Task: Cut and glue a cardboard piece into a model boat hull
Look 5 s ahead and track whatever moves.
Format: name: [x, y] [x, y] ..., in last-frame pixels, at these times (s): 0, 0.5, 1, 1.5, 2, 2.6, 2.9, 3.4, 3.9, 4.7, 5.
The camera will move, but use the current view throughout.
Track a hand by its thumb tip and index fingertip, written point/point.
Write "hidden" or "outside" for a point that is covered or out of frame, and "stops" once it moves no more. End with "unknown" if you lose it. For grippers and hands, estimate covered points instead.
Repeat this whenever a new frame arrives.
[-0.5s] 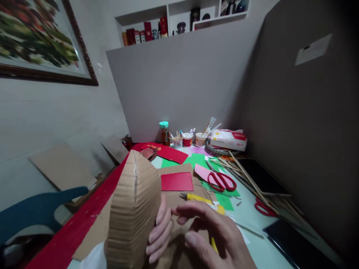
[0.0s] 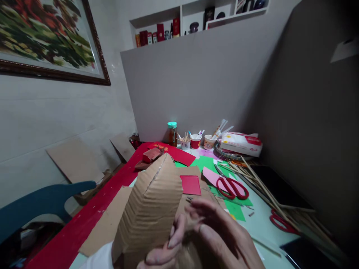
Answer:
brown cardboard boat hull: [150, 213] [189, 222] [199, 204] [189, 196] [192, 196] [194, 193] [193, 187] [205, 190] [200, 207] [176, 229] [178, 239]
left hand: [175, 213]/[174, 236] [178, 201]/[182, 201] [182, 209]/[188, 188] [176, 191]/[180, 179] [185, 208]/[175, 172] [189, 211]/[176, 175] [184, 211]/[167, 173] [184, 207]/[185, 182] [170, 207]/[186, 191] [182, 196]/[179, 184] [184, 207]/[185, 189]
right hand: [199, 224]/[190, 205] [222, 221]/[207, 202] [215, 209]/[208, 187] [196, 225]/[193, 204] [200, 212]/[203, 203] [198, 215]/[201, 206] [197, 223]/[198, 210] [195, 223]/[196, 204] [194, 222]/[202, 245] [192, 208]/[191, 208] [199, 211]/[198, 214]

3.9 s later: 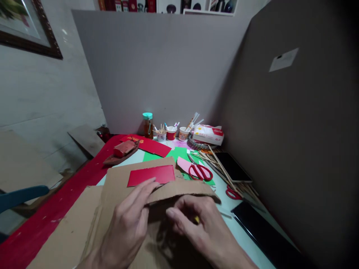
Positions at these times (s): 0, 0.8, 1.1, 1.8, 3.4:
brown cardboard boat hull: [174, 194] [150, 219] [153, 227] [156, 235] [159, 252]
left hand: [145, 199]/[160, 181] [157, 187]/[155, 176] [159, 196]/[160, 179] [160, 198]/[164, 190] [162, 205]/[166, 203]
right hand: [168, 209]/[175, 227] [167, 196]/[165, 196] [173, 197]/[171, 201] [169, 205]/[174, 220] [166, 212]/[167, 185]

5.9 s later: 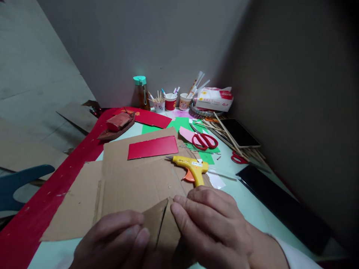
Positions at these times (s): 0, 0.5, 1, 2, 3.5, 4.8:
brown cardboard boat hull: [162, 235] [159, 243] [161, 240] [165, 226] [167, 217] [172, 225]
right hand: [188, 223]/[169, 214] [170, 241]/[146, 204] [170, 204]/[153, 188] [177, 181]/[171, 185] [178, 179]/[174, 180] [176, 191]/[175, 193]

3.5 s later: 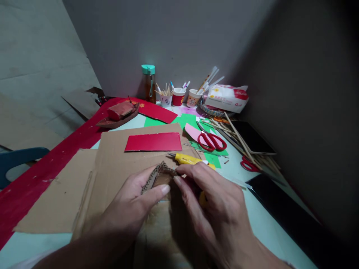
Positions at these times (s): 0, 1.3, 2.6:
brown cardboard boat hull: [162, 226] [168, 241] [164, 249]
left hand: [175, 181]/[180, 170] [182, 197]/[188, 206] [178, 193]/[184, 189]
right hand: [180, 180]/[175, 180] [177, 195]/[176, 198] [175, 179]/[170, 184]

